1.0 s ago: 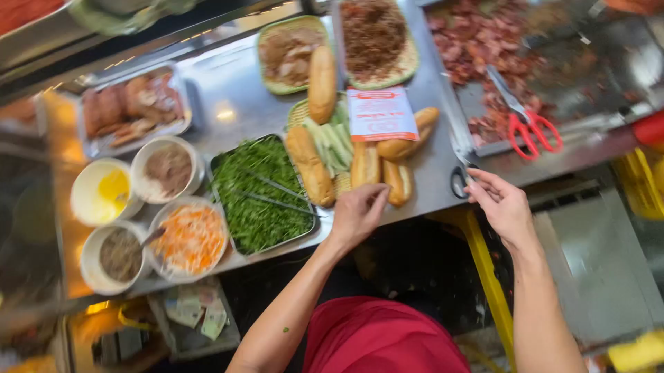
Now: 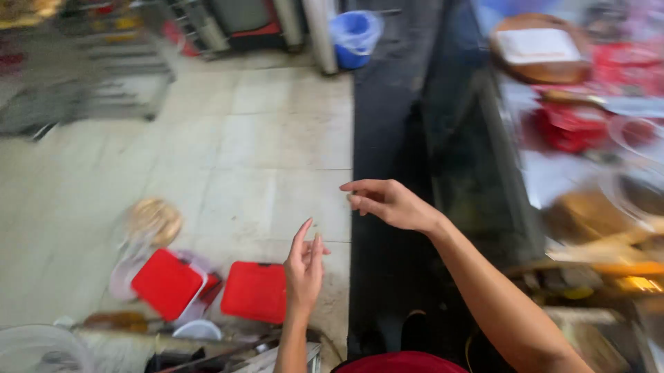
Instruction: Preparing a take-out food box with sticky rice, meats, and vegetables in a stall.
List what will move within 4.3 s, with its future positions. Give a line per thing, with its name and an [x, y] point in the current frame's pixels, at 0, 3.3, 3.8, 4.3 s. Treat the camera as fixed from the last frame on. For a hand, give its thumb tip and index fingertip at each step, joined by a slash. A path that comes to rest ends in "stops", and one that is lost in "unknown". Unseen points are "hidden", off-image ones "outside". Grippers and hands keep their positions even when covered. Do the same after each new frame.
left hand: [320, 241]/[312, 221] outside outside unknown
right hand: [354, 201]/[343, 190] outside outside outside

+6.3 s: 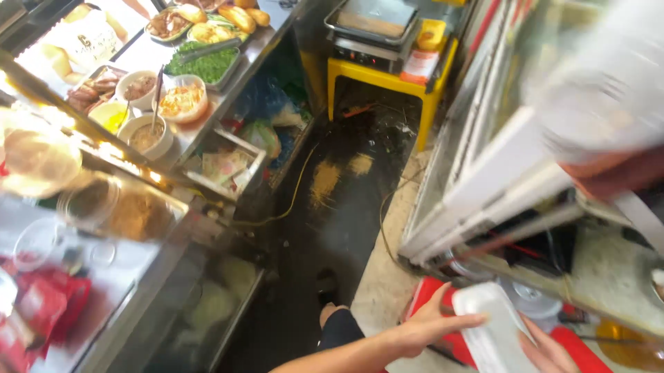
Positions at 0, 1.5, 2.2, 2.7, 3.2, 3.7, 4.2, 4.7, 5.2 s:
white foam take-out box: [496, 329] [283, 31] stops
printed paper sandwich sleeve: [419, 65] [487, 51] [481, 8] [314, 2] [288, 73] [373, 70] outside outside [406, 33]
metal tongs: [207, 50] [207, 50] [207, 50] [207, 50] [189, 54] outside [453, 12] [438, 8] [495, 93]
steel sandwich press lid: [373, 18] [373, 18] [373, 18] [373, 18] [373, 18] outside outside outside outside
toasted baguette sandwich: hidden hidden hidden hidden hidden hidden outside outside [458, 56]
left hand: [474, 317]/[452, 288] [313, 90]/[312, 101] [482, 30]/[481, 22] [323, 52]/[328, 54] [302, 97]/[301, 100] [383, 85]/[383, 77] outside outside [398, 67]/[394, 67]

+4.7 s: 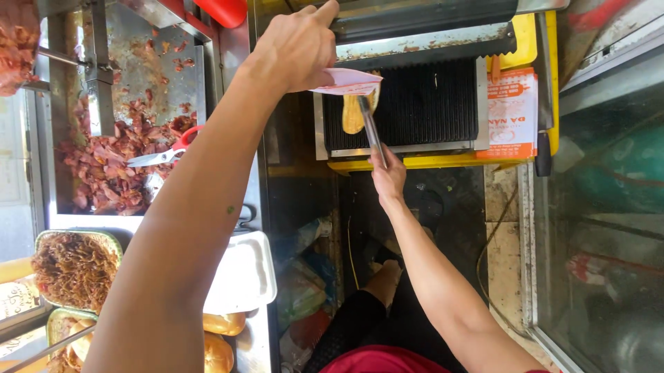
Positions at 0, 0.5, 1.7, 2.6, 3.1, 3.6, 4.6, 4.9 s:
printed paper sandwich sleeve: [348, 82] [336, 198] [18, 318] hidden hidden hidden [88, 291] [88, 291]
metal tongs: [371, 131] [478, 263] [188, 198] hidden hidden hidden [147, 104] [147, 104]
steel sandwich press lid: [420, 21] [364, 93] [347, 116] stops
toasted baguette sandwich: [356, 110] [421, 231] hidden hidden hidden hidden hidden [113, 371]
left hand: [325, 82]/[316, 66] [332, 198]/[324, 192] [123, 284]/[121, 290] unknown
right hand: [375, 150]/[376, 142] [503, 284]/[492, 271] [187, 207]/[185, 190] outside outside unknown

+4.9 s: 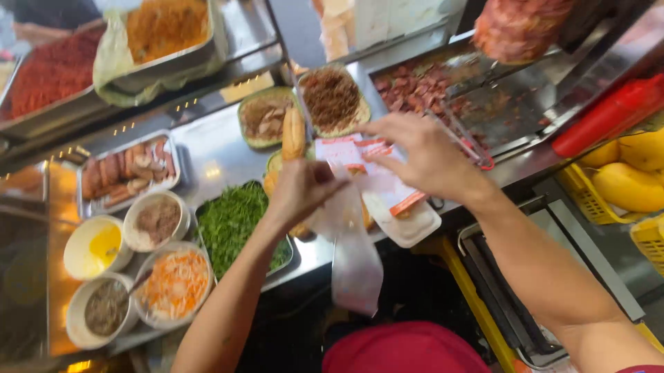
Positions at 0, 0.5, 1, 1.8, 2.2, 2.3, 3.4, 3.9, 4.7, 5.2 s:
white foam take-out box: [410, 220] [410, 220] [410, 220] [410, 220] [410, 220] [410, 220] [410, 220] [410, 220] [389, 141] [388, 178]
printed paper sandwich sleeve: [389, 181] [389, 181] [389, 181] [362, 210] [333, 141] [335, 137] [394, 61] hidden hidden hidden
toasted baguette sandwich: [407, 209] [407, 209] [407, 209] [369, 244] hidden hidden hidden hidden hidden hidden
clear plastic carrier bag: [351, 243] [310, 198] [325, 112] [308, 159] [314, 152] [316, 149] [390, 52] hidden hidden hidden
left hand: [345, 186]/[330, 189] [282, 219]/[282, 220] [287, 161]/[272, 150] [269, 163]/[275, 158] [294, 186]/[271, 156] [292, 191]/[266, 154] outside [329, 168]/[330, 169] [406, 181]/[393, 196] [413, 213]/[404, 210]
right hand: [367, 173]/[355, 150] [334, 190]/[336, 186] [362, 110]/[347, 90] [399, 190]/[379, 194] [328, 154]/[321, 154] [323, 157]/[318, 156] outside unknown

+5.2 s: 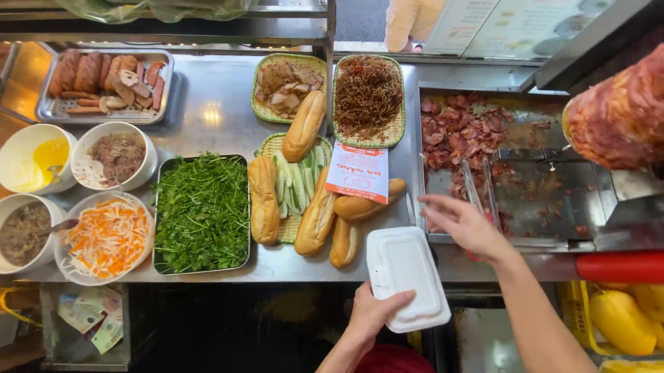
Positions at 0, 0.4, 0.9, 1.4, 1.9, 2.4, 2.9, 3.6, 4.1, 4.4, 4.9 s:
white foam take-out box: [407, 278] [279, 335] [101, 320] outside outside outside outside outside outside outside outside
metal pâté spoon: hidden hidden hidden [22, 227] [84, 180] [60, 202] [94, 196] outside [12, 216] outside outside
left hand: [409, 294]/[399, 279] [205, 351]/[257, 303] outside/[60, 318] outside outside outside outside outside outside outside outside
right hand: [431, 213]/[422, 200] [295, 349]/[302, 297] outside/[126, 339] [29, 277]/[45, 264] [86, 179]/[91, 173] [90, 208]/[97, 205] [112, 194]/[122, 193] [52, 271]/[30, 260] [52, 202]/[57, 205] [18, 190]/[25, 192] outside

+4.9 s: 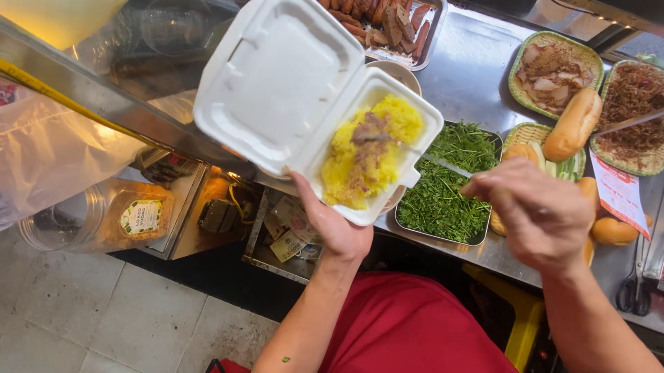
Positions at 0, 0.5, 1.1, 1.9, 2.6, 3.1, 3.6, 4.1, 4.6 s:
white foam take-out box: [322, 114] [306, 121] [367, 149] outside outside outside outside outside outside
metal pâté spoon: [436, 161] [414, 148] hidden hidden hidden hidden hidden hidden hidden
left hand: [291, 174]/[317, 136] [277, 176]/[306, 139] [319, 186]/[350, 166] outside [649, 217]/outside outside outside [655, 275]/outside [633, 269]/[663, 281]
right hand: [492, 191]/[483, 182] [478, 174]/[461, 156] [445, 146]/[458, 126] outside outside outside outside outside outside

